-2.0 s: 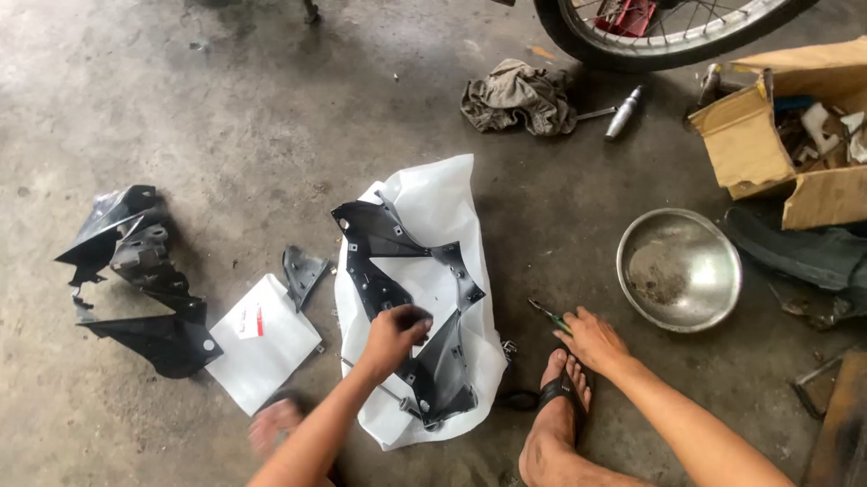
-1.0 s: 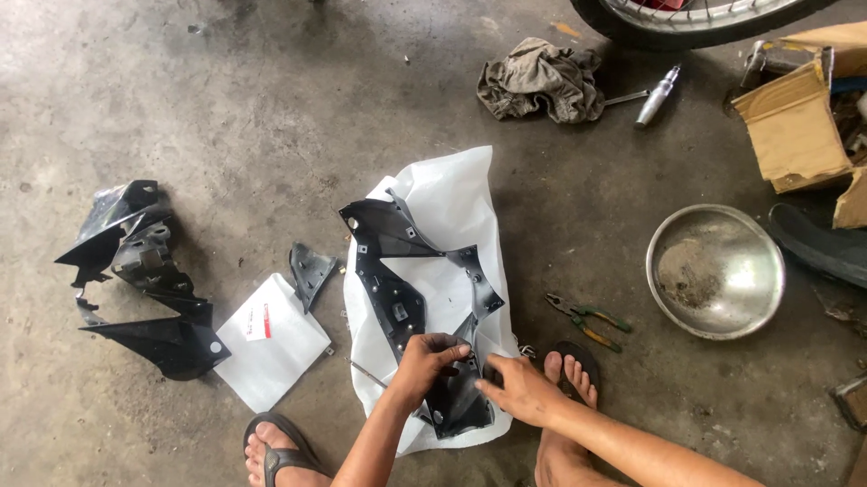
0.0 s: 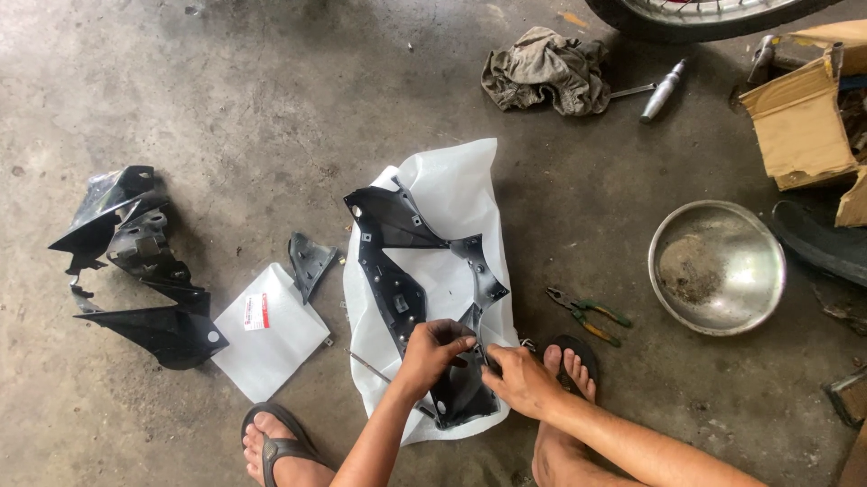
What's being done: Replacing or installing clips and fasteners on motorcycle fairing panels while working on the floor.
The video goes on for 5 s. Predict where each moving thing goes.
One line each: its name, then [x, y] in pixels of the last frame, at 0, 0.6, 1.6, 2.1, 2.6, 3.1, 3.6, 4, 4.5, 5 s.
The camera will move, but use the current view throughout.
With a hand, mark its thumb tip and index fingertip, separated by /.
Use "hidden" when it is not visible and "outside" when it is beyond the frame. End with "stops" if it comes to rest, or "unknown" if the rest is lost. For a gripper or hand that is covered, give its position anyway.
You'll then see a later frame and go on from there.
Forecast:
black plastic fairing panel: [412, 300] [412, 301] [414, 297] [411, 299] [411, 299] [410, 300] [385, 305] [382, 291] stops
green-handled pliers: [583, 311] [583, 311] [583, 311] [583, 311] [583, 311] [583, 311] [583, 311] [549, 298] [567, 290] [506, 347]
small metal clip: [341, 304] [341, 304] [341, 304] [341, 304] [341, 304] [341, 304] [337, 293] [334, 284] [329, 273] [429, 325]
left hand: [473, 340]/[470, 340] [472, 339]/[472, 338] [478, 355]/[478, 332] [474, 356]/[473, 337] [476, 347]/[475, 337] [476, 338]/[471, 334] [336, 287]/[329, 276] [326, 309]/[323, 302] [323, 278]/[322, 269] [422, 325]/[431, 316]
right hand: [484, 370]/[499, 367] [486, 367]/[500, 366] [487, 361]/[499, 359] [488, 365]/[498, 359] [487, 362]/[498, 355] [486, 361]/[497, 355] [476, 364]/[494, 357] [556, 302]/[574, 282] [568, 311]/[583, 296] [511, 375]/[521, 386]

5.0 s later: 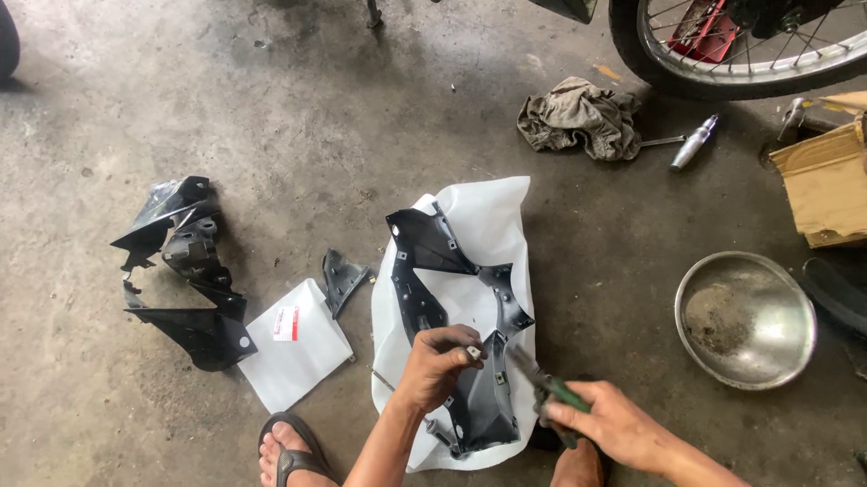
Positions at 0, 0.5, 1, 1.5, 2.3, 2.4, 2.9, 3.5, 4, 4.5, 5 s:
green-handled pliers: [545, 383] [533, 403] [535, 403] [537, 404] [546, 390] [547, 385] [546, 389] [546, 391] [541, 376] [592, 337] [637, 343]
small metal clip: [474, 353] [488, 365] [488, 365] [490, 365] [497, 357] [501, 358] [498, 364] [499, 366] [491, 349] [492, 319] [515, 329]
left hand: [465, 352]/[473, 344] [485, 371]/[486, 357] [485, 372]/[487, 359] [486, 369]/[491, 359] [486, 360]/[493, 348] [491, 363]/[497, 352] [492, 369]/[497, 356] [494, 370]/[499, 357] [486, 362]/[494, 343] [492, 322]/[491, 315] [506, 327]/[507, 318]
right hand: [548, 411]/[556, 424] [537, 427]/[552, 431] [537, 424]/[553, 431] [538, 425]/[555, 438] [546, 412]/[553, 410] [550, 409]/[556, 401] [550, 413]/[559, 407] [548, 407]/[556, 407] [544, 398]/[551, 380] [588, 357]/[605, 337] [528, 332]/[513, 321]

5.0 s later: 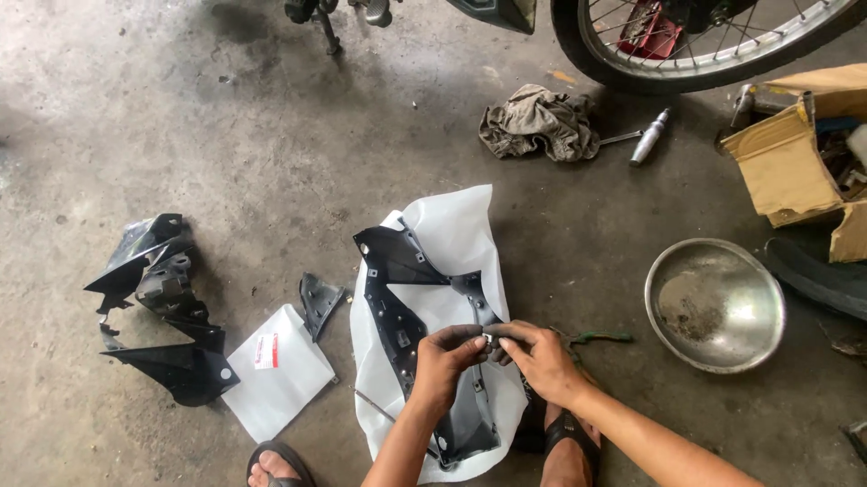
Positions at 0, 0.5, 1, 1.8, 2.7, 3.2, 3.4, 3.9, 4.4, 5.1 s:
black plastic fairing panel: [409, 333] [409, 333] [418, 338] [410, 340] [412, 336] [409, 340] [407, 340] [402, 344] [395, 346] [373, 331]
small metal clip: [488, 340] [493, 334] [509, 321] [498, 328] [485, 325] [484, 325] [483, 325] [483, 325] [488, 325] [495, 334]
left hand: [481, 338]/[482, 329] [490, 338]/[483, 318] [507, 369]/[486, 329] [493, 362]/[490, 332] [484, 352]/[487, 332] [481, 352]/[482, 333] [481, 352]/[481, 332] [479, 352]/[479, 332] [483, 352]/[484, 332] [356, 356]/[358, 343]
right hand: [502, 341]/[488, 331] [506, 342]/[497, 336] [515, 321]/[515, 318] [511, 327]/[509, 319] [494, 325]/[492, 318] [499, 339]/[491, 321] [497, 338]/[494, 328] [496, 339]/[486, 315] [502, 335]/[499, 323] [589, 372]/[603, 346]

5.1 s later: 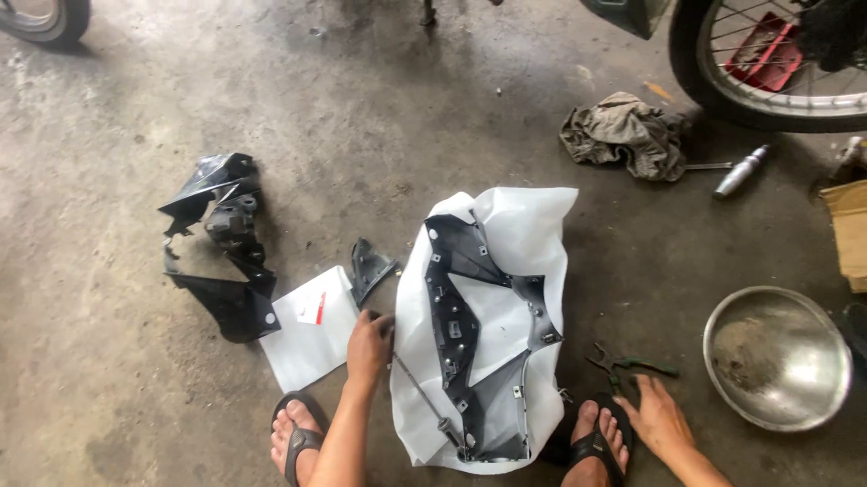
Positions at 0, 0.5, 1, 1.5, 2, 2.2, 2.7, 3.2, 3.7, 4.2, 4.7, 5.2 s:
green-handled pliers: [623, 369] [628, 366] [682, 337] [572, 408] [569, 384] [570, 382] [578, 378] [582, 382] [583, 384] [589, 382] [630, 347] [661, 372]
small metal clip: hidden hidden [422, 301] [509, 356] [521, 352] [522, 351] [524, 350] [531, 357] [535, 358] [536, 356] [477, 315] [525, 321]
left hand: [392, 329]/[395, 317] [393, 328]/[387, 321] [408, 299]/[410, 288] [497, 356]/[500, 348] [514, 353]/[519, 344] [514, 348]/[517, 339] [511, 344]/[516, 335] [521, 358]/[511, 312] [524, 356]/[515, 312] [526, 354]/[517, 313] [475, 322]/[474, 308] [523, 328]/[520, 295]
right hand: [620, 397]/[640, 375] [618, 387]/[632, 374] [675, 360]/[699, 351] [570, 441]/[562, 417] [575, 419]/[577, 388] [575, 416]/[580, 389] [578, 414]/[582, 383] [578, 413]/[584, 387] [578, 413]/[585, 390] [578, 406]/[585, 385] [615, 364]/[634, 346] [527, 325]/[523, 318]

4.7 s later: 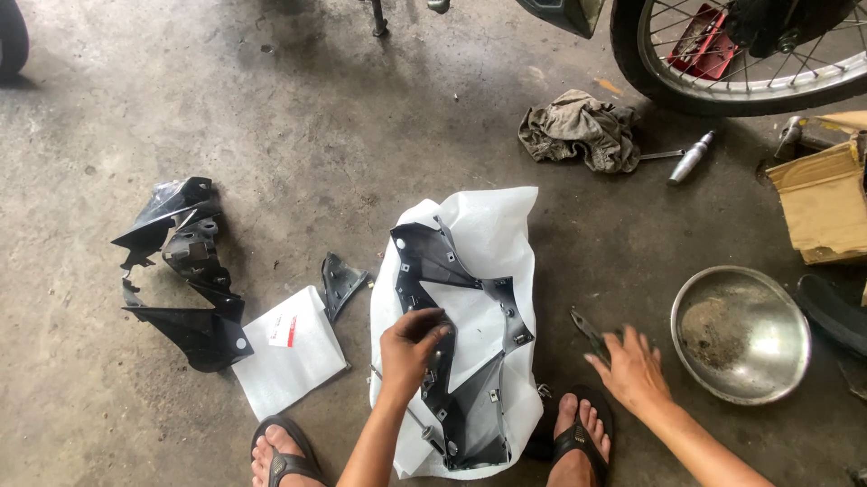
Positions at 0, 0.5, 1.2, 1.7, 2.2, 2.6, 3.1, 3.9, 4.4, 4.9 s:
black plastic fairing panel: [444, 346] [444, 346] [449, 342] [444, 342] [417, 315] stops
green-handled pliers: [593, 338] [562, 349] stops
small metal clip: [446, 322] [491, 323] [522, 295] [500, 277] [504, 279] stops
left hand: [446, 329]/[445, 315] [491, 330]/[486, 298] [475, 254]/[456, 268] [485, 263]/[469, 271] [487, 264]/[472, 273] [491, 266]/[473, 276] [491, 266]/[468, 272] stops
right hand: [589, 355]/[605, 335] [496, 326]/[493, 320] [525, 293]/[520, 300] [506, 284]/[504, 274] [505, 284]/[512, 277] [510, 283]/[511, 274] [514, 287]/[514, 280] [516, 281]/[515, 275] stops

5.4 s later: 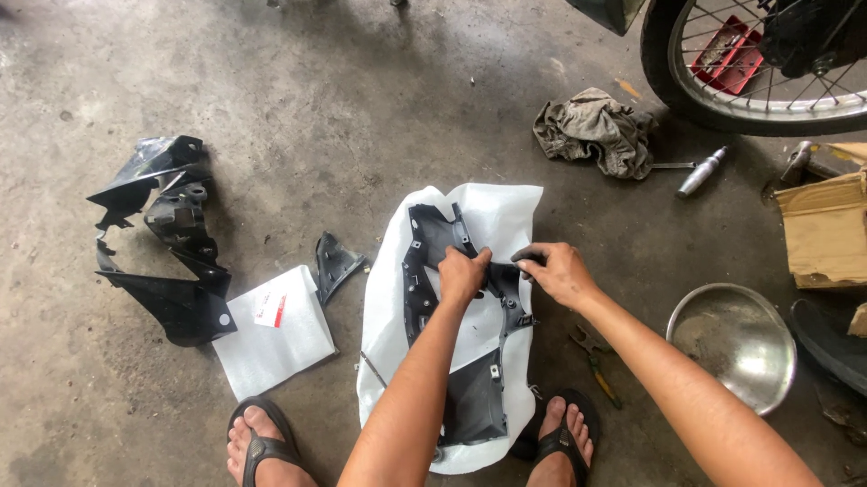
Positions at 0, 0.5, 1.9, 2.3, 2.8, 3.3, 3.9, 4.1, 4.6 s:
black plastic fairing panel: [425, 306] [427, 308] [438, 326] [438, 331] [436, 337] [436, 346] [435, 339] [425, 325] [433, 323]
small metal clip: [519, 262] [516, 259] [510, 287] [524, 297] [526, 337] [528, 375] stops
left hand: [490, 249]/[464, 259] [491, 251]/[460, 258] [493, 264]/[464, 263] [504, 275]/[458, 268] [492, 306]/[448, 284] [477, 346]/[463, 322] [477, 312]/[458, 293] [476, 292]/[459, 285] [320, 316]/[318, 310]
right hand: [521, 263]/[518, 258] [517, 264]/[516, 258] [525, 287]/[528, 279] [531, 302]/[533, 295] [514, 347]/[510, 322] [504, 403]/[504, 357] [504, 355]/[507, 326] [500, 322]/[505, 303] [573, 331]/[585, 316]

